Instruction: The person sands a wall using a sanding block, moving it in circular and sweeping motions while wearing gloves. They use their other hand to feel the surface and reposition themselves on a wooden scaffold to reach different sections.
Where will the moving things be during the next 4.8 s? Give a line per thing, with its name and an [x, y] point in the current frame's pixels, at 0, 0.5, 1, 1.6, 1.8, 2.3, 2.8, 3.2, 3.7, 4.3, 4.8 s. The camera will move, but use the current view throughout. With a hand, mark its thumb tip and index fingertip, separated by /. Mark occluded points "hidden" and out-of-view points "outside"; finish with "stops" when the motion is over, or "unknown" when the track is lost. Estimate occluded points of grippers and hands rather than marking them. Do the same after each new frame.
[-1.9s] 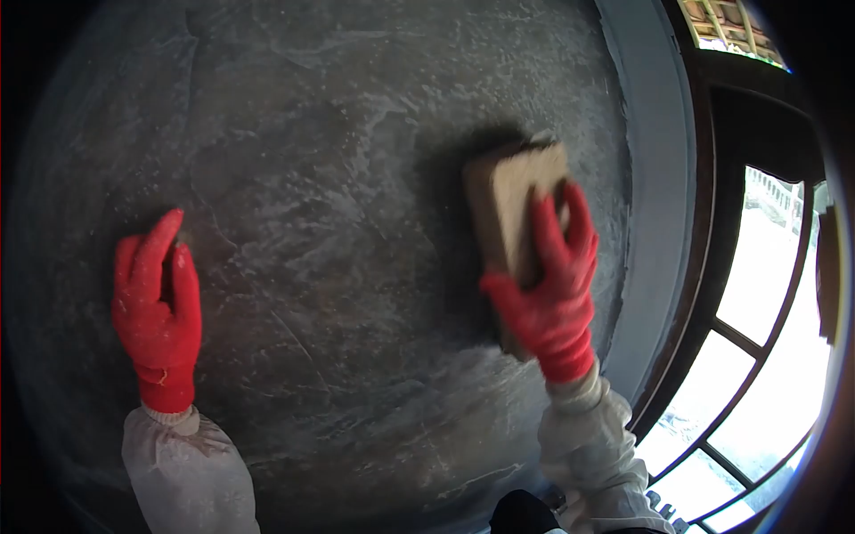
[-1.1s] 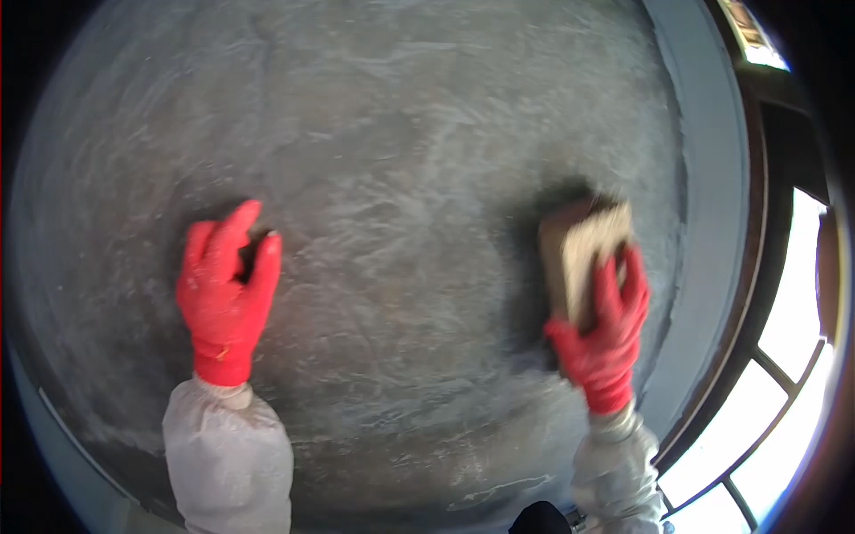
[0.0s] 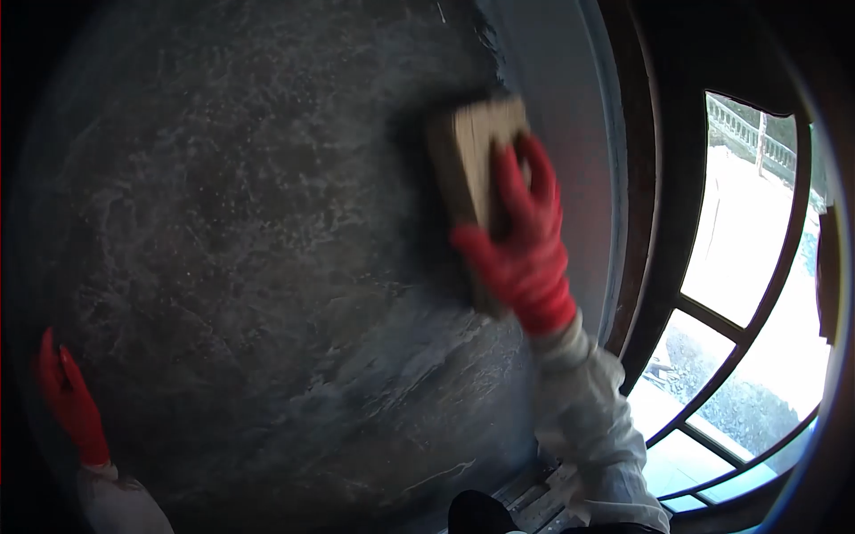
wooden sanding block: [485, 194] [527, 368] [500, 220] [487, 183] [512, 278] [468, 218] [496, 371] [455, 306] [412, 287] [409, 378] [433, 442]
left hand: [60, 348]/[51, 328] [55, 349]/[45, 328] [62, 345]/[44, 328] [60, 343]/[39, 321] [62, 346]/[43, 322] [63, 346]/[43, 322] [59, 346]/[42, 319] [64, 347]/[55, 323] [62, 355]/[55, 338] [60, 355]/[53, 338] [56, 366]/[47, 358]
right hand: [455, 231]/[502, 144] [504, 390]/[536, 352] [478, 244]/[517, 172] [462, 184]/[494, 117] [493, 298]/[536, 242] [450, 238]/[493, 161] [481, 386]/[520, 348] [439, 325]/[490, 265] [396, 293]/[436, 221] [399, 396]/[424, 354] [423, 465]/[432, 449]

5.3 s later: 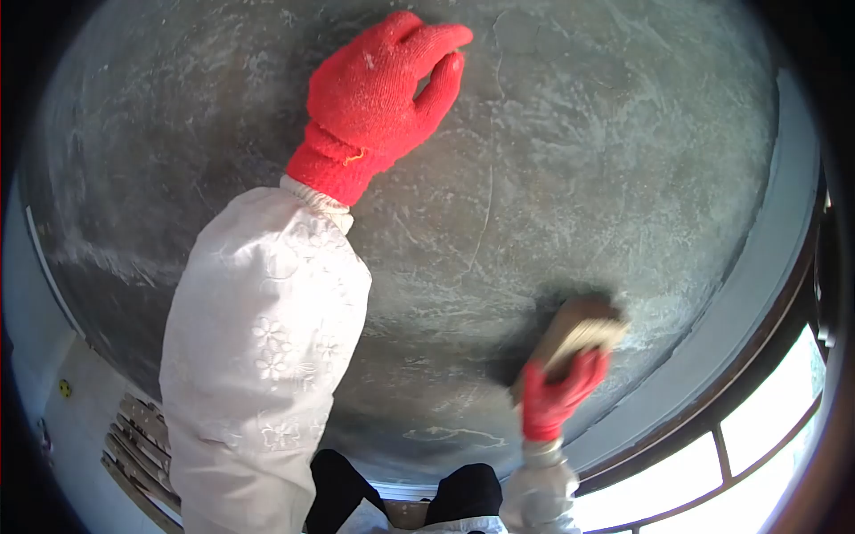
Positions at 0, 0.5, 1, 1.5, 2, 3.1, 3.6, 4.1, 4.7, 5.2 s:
wooden sanding block: [569, 348] [608, 255] [467, 375] [408, 380] [320, 277] [260, 297] [284, 361] [285, 380] [267, 362] [270, 356]
left hand: [434, 65]/[449, 31] [419, 369]/[417, 344] [458, 466]/[418, 427] [438, 419]/[388, 401] [372, 319]/[286, 297] [305, 305]/[222, 288] [318, 359]/[251, 353] [315, 385]/[257, 373] [303, 371]/[245, 357] [305, 367]/[250, 352]
right hand: [533, 362]/[586, 346] [555, 269]/[633, 234] [426, 392]/[467, 375] [393, 409]/[408, 390] [488, 420]/[510, 399] [608, 39]/[616, 9] [621, 56]/[620, 28] [616, 53]/[620, 39] stops

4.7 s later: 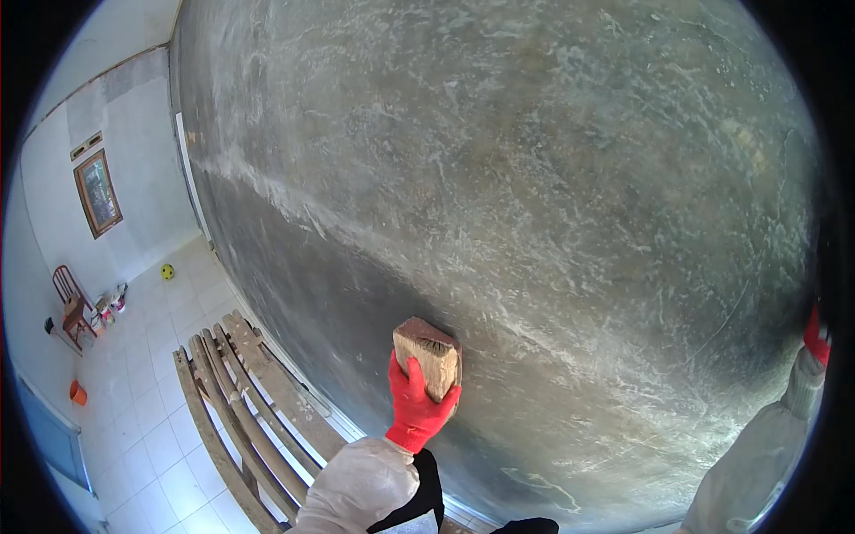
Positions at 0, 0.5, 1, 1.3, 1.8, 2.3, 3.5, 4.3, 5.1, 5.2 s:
wooden sanding block: [429, 363] [438, 360] [423, 294] [425, 358] [429, 350] [437, 181] [499, 223] [673, 432] [692, 510] [693, 510]
left hand: [457, 383]/[411, 352] [465, 381]/[423, 353] [457, 317]/[397, 272] [454, 375]/[408, 344] [459, 367]/[418, 340] [474, 203]/[410, 126] [523, 230]/[472, 144] [661, 455]/[671, 395] [620, 384]/[616, 348] [619, 384]/[614, 349]

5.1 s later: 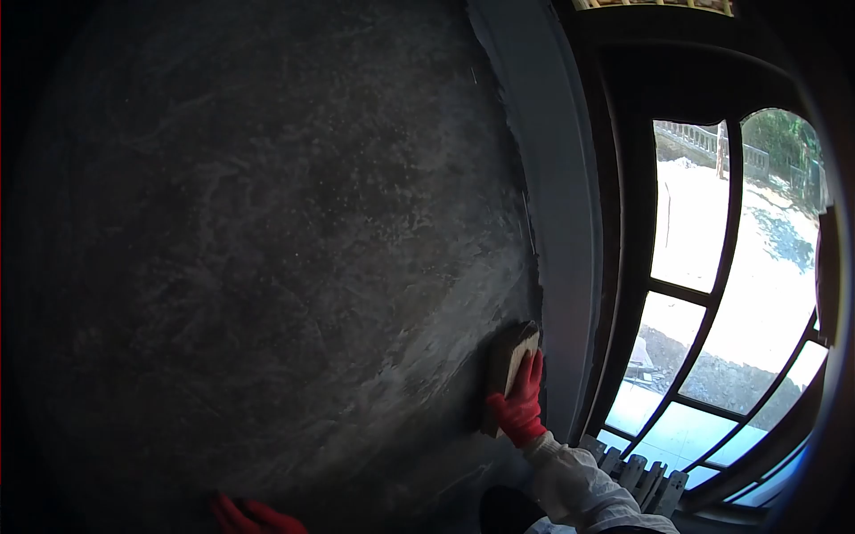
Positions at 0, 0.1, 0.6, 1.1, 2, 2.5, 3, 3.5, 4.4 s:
wooden sanding block: [513, 375] [516, 372] [517, 269] [509, 199] [529, 283] [513, 198] [524, 276] [532, 357] [516, 372]
right hand: [482, 393]/[529, 349] [493, 391]/[532, 344] [493, 295]/[535, 240] [485, 234]/[523, 163] [507, 312]/[544, 263] [493, 231]/[526, 161] [503, 314]/[538, 256] [510, 389]/[542, 346] [490, 404]/[525, 361]

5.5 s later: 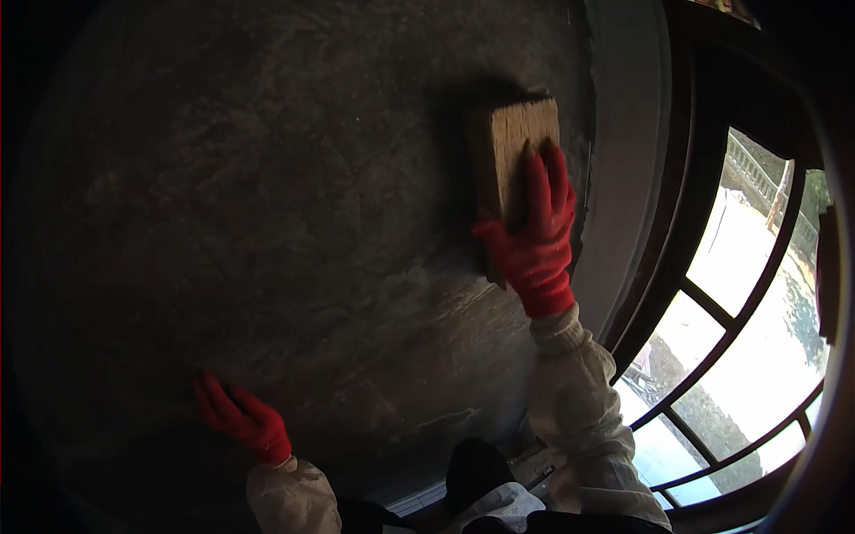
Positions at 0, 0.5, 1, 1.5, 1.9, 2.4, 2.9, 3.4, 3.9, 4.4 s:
wooden sanding block: [517, 180] [489, 274] [490, 362] [482, 288] [473, 259] [466, 371] [449, 313] [385, 252] [376, 363] [381, 426]
left hand: [230, 386]/[204, 368] [232, 384]/[204, 365] [233, 383]/[204, 360] [238, 383]/[203, 364] [234, 382]/[202, 364] [226, 380]/[200, 359] [237, 387]/[207, 365] [242, 387]/[216, 364] [243, 401]/[215, 374] [257, 432]/[228, 410]
right hand: [472, 220]/[530, 148] [455, 313]/[497, 263] [468, 386]/[492, 363] [460, 332]/[491, 288] [447, 313]/[479, 253] [456, 400]/[470, 376] [414, 347]/[455, 313] [348, 280]/[388, 216] [357, 396]/[371, 371] [372, 442]/[377, 423]

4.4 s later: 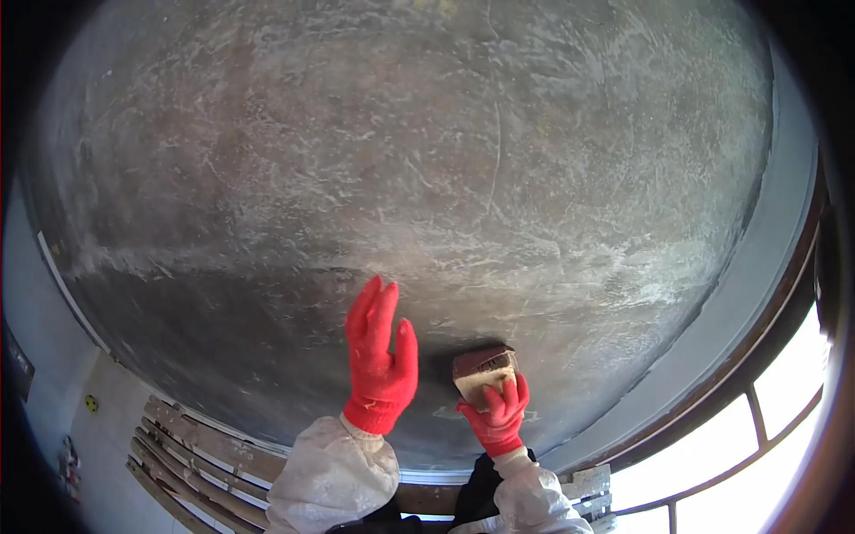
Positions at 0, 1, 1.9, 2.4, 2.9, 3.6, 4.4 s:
wooden sanding block: [486, 382] [504, 212] [463, 298] [430, 187] [436, 321] [394, 315] [349, 190]
left hand: [400, 324]/[390, 284] [405, 352]/[386, 317] [468, 341]/[450, 308] [462, 264]/[386, 209] [451, 355]/[411, 330] [424, 344]/[366, 320] [394, 249]/[325, 193]
right hand: [461, 394]/[492, 376] [447, 245]/[510, 184] [441, 339]/[464, 299] [540, 321]/[559, 285] [557, 312]/[568, 278] [558, 294]/[563, 261] [573, 196]/[587, 156]

